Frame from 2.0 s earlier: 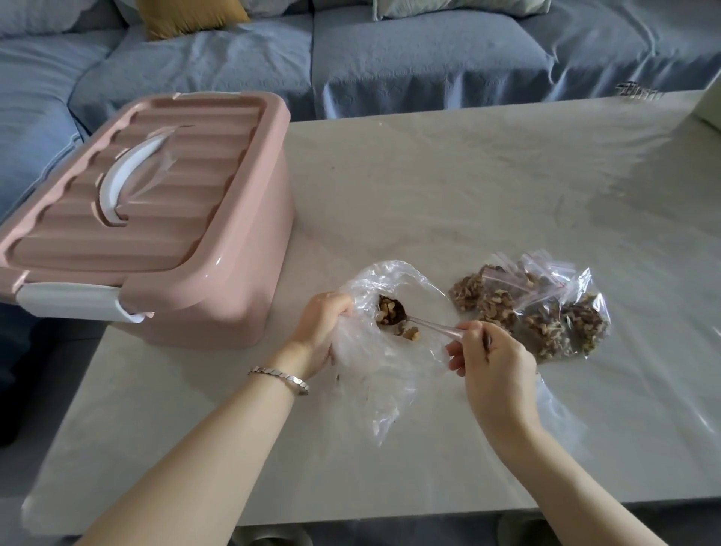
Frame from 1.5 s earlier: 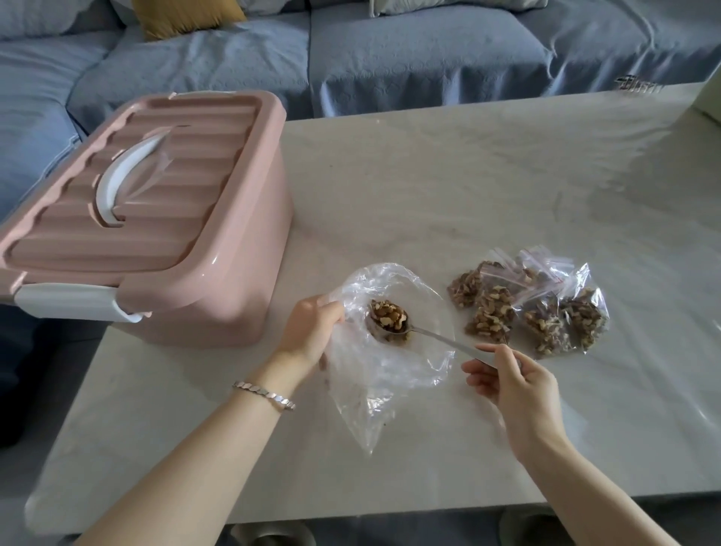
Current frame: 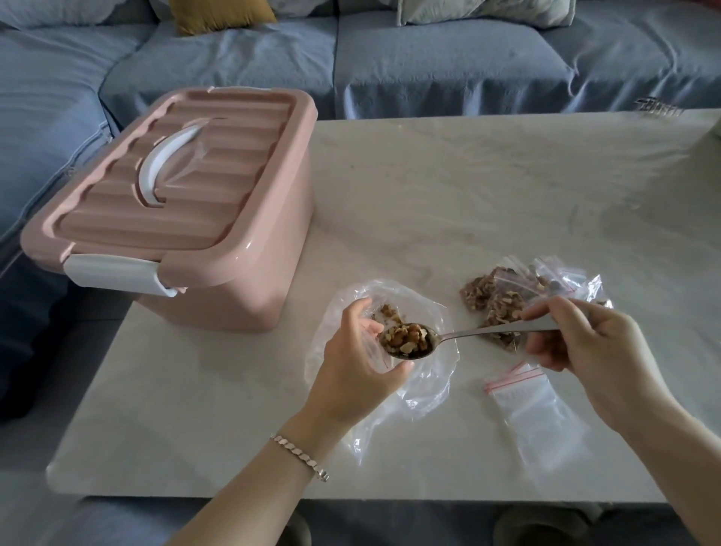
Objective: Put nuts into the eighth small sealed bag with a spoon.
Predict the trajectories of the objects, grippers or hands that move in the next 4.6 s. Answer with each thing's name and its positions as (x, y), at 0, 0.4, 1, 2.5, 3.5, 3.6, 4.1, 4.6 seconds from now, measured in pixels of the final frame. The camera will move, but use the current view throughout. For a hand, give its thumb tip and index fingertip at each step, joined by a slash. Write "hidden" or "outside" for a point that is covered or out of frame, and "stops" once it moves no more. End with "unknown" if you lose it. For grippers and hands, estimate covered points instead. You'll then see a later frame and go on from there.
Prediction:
metal spoon: (473, 332) (489, 323) (453, 337) (501, 309) (471, 344) (471, 352) (464, 373) (483, 353)
large clear plastic bag: (383, 360) (383, 360) (383, 360) (404, 324) (419, 342) (422, 346) (418, 354) (386, 367)
small zip bag of nuts: (381, 349) (386, 348) (394, 359) (341, 342) (357, 362) (367, 370) (336, 364) (306, 358)
left hand: (409, 361)/(376, 297) (424, 364)/(398, 305) (419, 364)/(403, 310) (360, 306)/(350, 308) (387, 330)/(374, 326) (389, 336)/(383, 335) (399, 334)/(402, 322) (343, 338)/(319, 319)
right hand: (548, 307)/(521, 322) (573, 291)/(546, 311) (487, 314)/(469, 338) (555, 300)/(527, 303) (525, 367)/(493, 354) (520, 370)/(493, 363) (517, 388)/(490, 388) (547, 358)/(523, 363)

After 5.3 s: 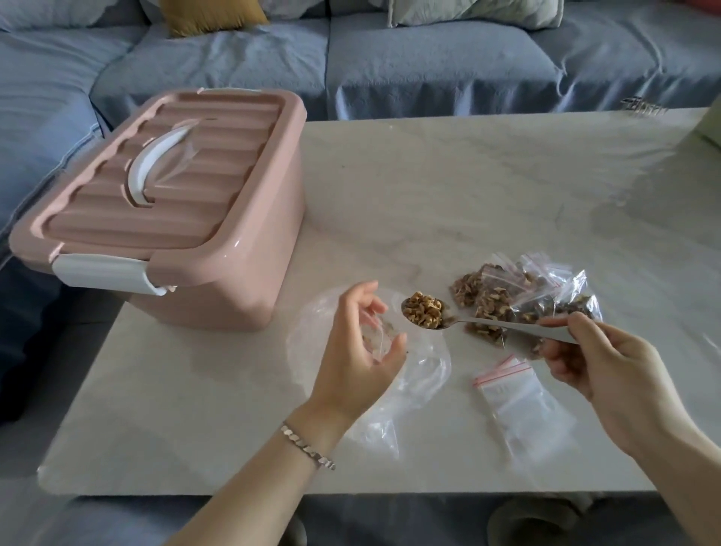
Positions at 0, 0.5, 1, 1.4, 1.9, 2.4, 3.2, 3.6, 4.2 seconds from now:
metal spoon: (490, 322) (481, 322) (476, 321) (453, 318) (458, 335) (455, 320) (466, 325) (479, 340) (455, 346)
large clear plastic bag: (372, 362) (372, 362) (372, 362) (372, 362) (372, 362) (392, 340) (416, 359) (428, 362) (435, 349)
small zip bag of nuts: (377, 340) (379, 349) (398, 353) (396, 356) (300, 297) (314, 328) (331, 368) (342, 370) (364, 360)
left hand: (409, 336)/(387, 287) (415, 360)/(374, 303) (430, 362)/(404, 311) (431, 358)/(397, 302) (328, 285)/(313, 260) (376, 301)/(357, 275) (375, 320)/(357, 318) (373, 328)/(359, 327) (389, 314)/(375, 318)
right hand: (566, 315)/(536, 324) (559, 301)/(535, 320) (543, 273)/(515, 306) (487, 283)/(493, 320) (503, 315)/(487, 328) (491, 327)/(474, 316) (534, 336)/(501, 322) (541, 353)/(507, 343) (508, 356)/(481, 355)

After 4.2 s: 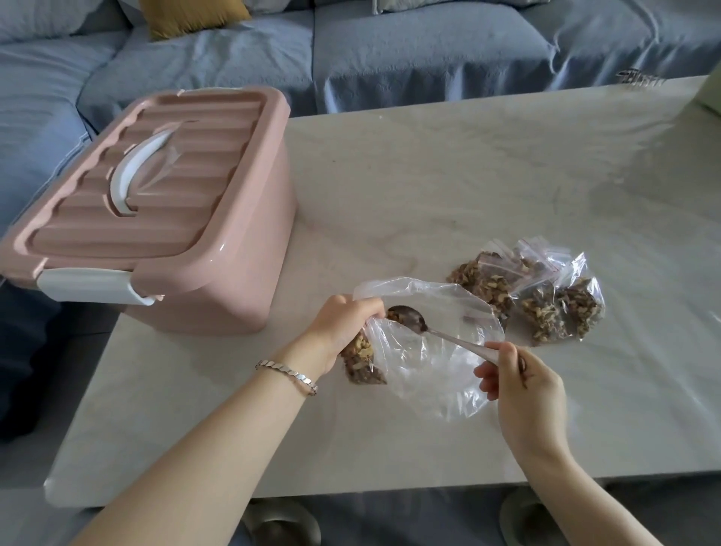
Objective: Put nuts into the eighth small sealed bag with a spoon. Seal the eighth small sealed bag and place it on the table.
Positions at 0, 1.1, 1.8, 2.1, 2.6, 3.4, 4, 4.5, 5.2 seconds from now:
metal spoon: (453, 339) (475, 320) (501, 307) (505, 281) (435, 292) (536, 300) (414, 333) (418, 338) (418, 338)
large clear plastic bag: (430, 343) (425, 319) (425, 319) (425, 319) (425, 319) (425, 319) (383, 280) stops
small zip bag of nuts: (362, 358) (296, 347) (319, 324) (382, 323) (380, 325) (345, 315) (336, 331) (381, 337) (401, 363)
left hand: (385, 310)/(371, 315) (328, 331)/(286, 310) (363, 311)/(312, 268) (433, 332)/(395, 278) (424, 325)/(385, 277) (380, 307)/(341, 271) (367, 325)/(339, 287) (431, 328)/(374, 267) (405, 336)/(398, 339)
right hand: (507, 346)/(480, 346) (539, 315)/(513, 323) (578, 289)/(548, 309) (611, 224)/(584, 255) (473, 263)/(457, 287) (660, 279)/(599, 299) (436, 370)/(432, 363) (373, 371)/(370, 343) (426, 341)/(426, 337)

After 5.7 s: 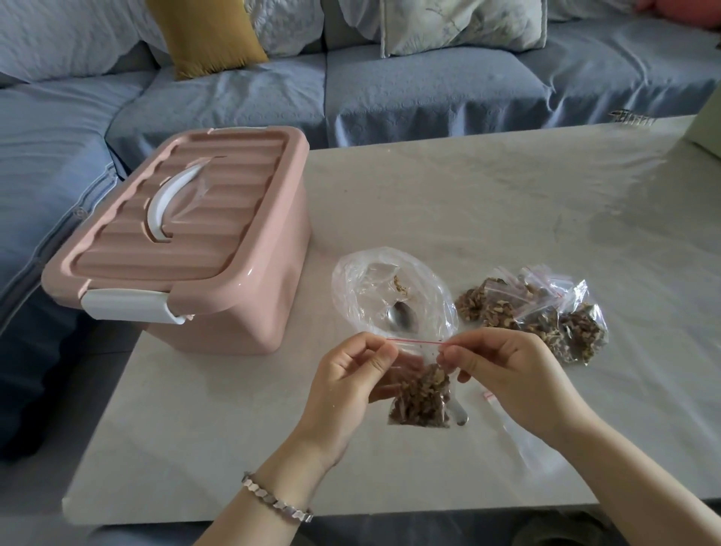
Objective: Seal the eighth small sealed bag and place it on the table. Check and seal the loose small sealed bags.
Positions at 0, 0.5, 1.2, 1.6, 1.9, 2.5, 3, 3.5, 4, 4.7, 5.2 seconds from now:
small zip bag of nuts: (420, 388) (438, 379) (457, 393) (464, 385) (498, 372) (463, 405) (580, 367) (686, 389) stops
small zip bag of nuts: (548, 331) (548, 331) (548, 331) (548, 331) (548, 331) (548, 331) (548, 331) (548, 331) (636, 316) (584, 338) (526, 351)
left hand: (399, 346)/(413, 357) (430, 357)/(427, 346) (443, 366)/(444, 374) (438, 359)/(401, 384) (401, 337)/(387, 350) (457, 376)/(458, 366) (518, 356)/(529, 343) (494, 355)/(494, 348) (482, 336)/(484, 323) (491, 316)/(515, 311) (483, 338)/(495, 333)
right hand: (439, 353)/(435, 359) (448, 360)/(449, 355) (443, 378)/(445, 381) (481, 367)/(474, 366) (497, 356)/(496, 356) (454, 377)/(451, 378) (563, 361)/(568, 354) (579, 309)/(573, 281) (553, 300)/(549, 294) (520, 316)/(512, 317) (476, 343)/(485, 338)

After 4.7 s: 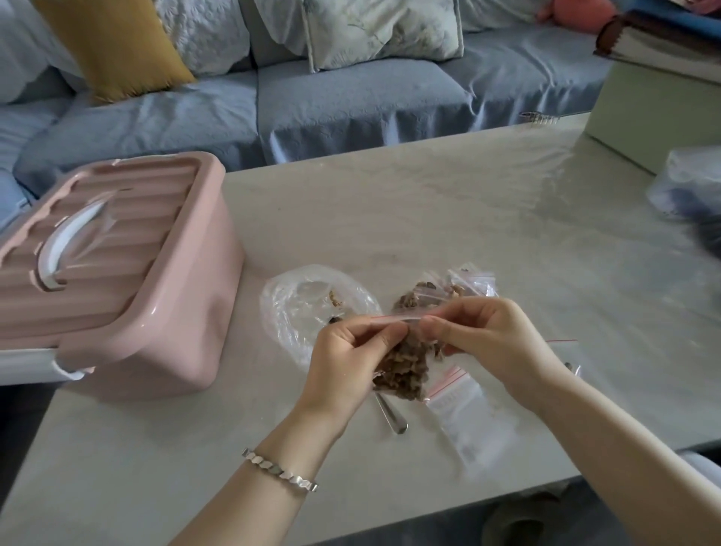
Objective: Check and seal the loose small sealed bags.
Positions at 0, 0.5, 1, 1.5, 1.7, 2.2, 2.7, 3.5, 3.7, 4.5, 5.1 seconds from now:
small zip bag of nuts: (402, 362) (393, 372) (399, 369) (396, 376) (387, 381) (464, 383) (509, 389) stops
small zip bag of nuts: (508, 318) (508, 318) (508, 318) (508, 318) (508, 318) (508, 318) (508, 318) (483, 310) (420, 346) (395, 358) (406, 372)
left hand: (402, 326)/(420, 319) (396, 349)/(403, 344) (387, 348)/(387, 348) (368, 360)/(367, 352) (374, 360)/(368, 361) (434, 351)/(437, 360) (416, 353)/(430, 354) (431, 327)/(432, 300) (439, 324)/(433, 292) (406, 338)/(409, 330) (410, 342)/(403, 347)
right hand: (418, 326)/(416, 326) (388, 356)/(394, 350) (394, 354)/(399, 351) (401, 359)/(410, 357) (398, 363)/(389, 367) (472, 361)/(482, 361) (501, 305)/(502, 286) (478, 295)/(483, 294) (428, 316)/(428, 310) (403, 335)/(402, 335) (411, 347)/(409, 353)

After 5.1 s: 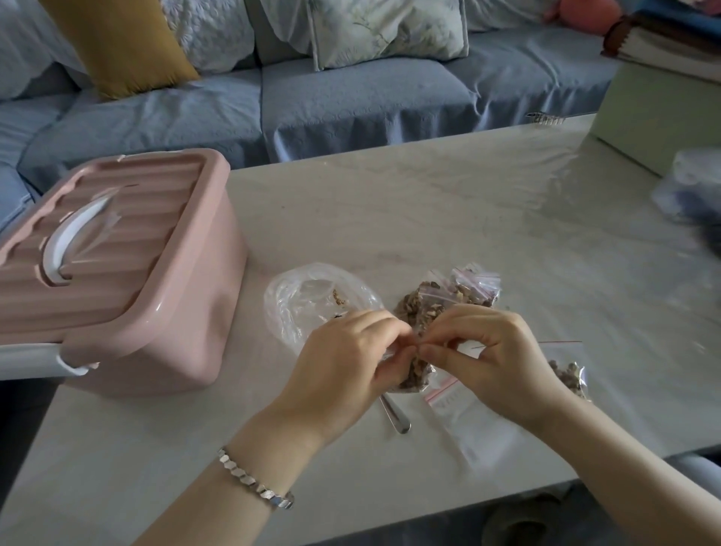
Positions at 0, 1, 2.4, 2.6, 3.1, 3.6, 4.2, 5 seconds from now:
small zip bag of nuts: (412, 371) (431, 394) (476, 398) stops
small zip bag of nuts: (434, 306) (434, 306) (441, 327) (442, 352) (410, 375) (416, 372) (435, 371) (407, 389)
left hand: (417, 341)/(410, 346) (423, 367)/(428, 365) (394, 342)/(399, 322) (450, 349)/(432, 298) (418, 342)/(423, 339) (426, 351)/(431, 343) (421, 356)/(426, 350) (401, 371)/(404, 377)
right hand: (418, 346)/(416, 352) (433, 357)/(432, 362) (448, 315)/(452, 316) (444, 334)/(445, 329) (421, 346)/(427, 349) (422, 357)/(429, 355) (457, 352)/(454, 352) (409, 373)/(404, 369)

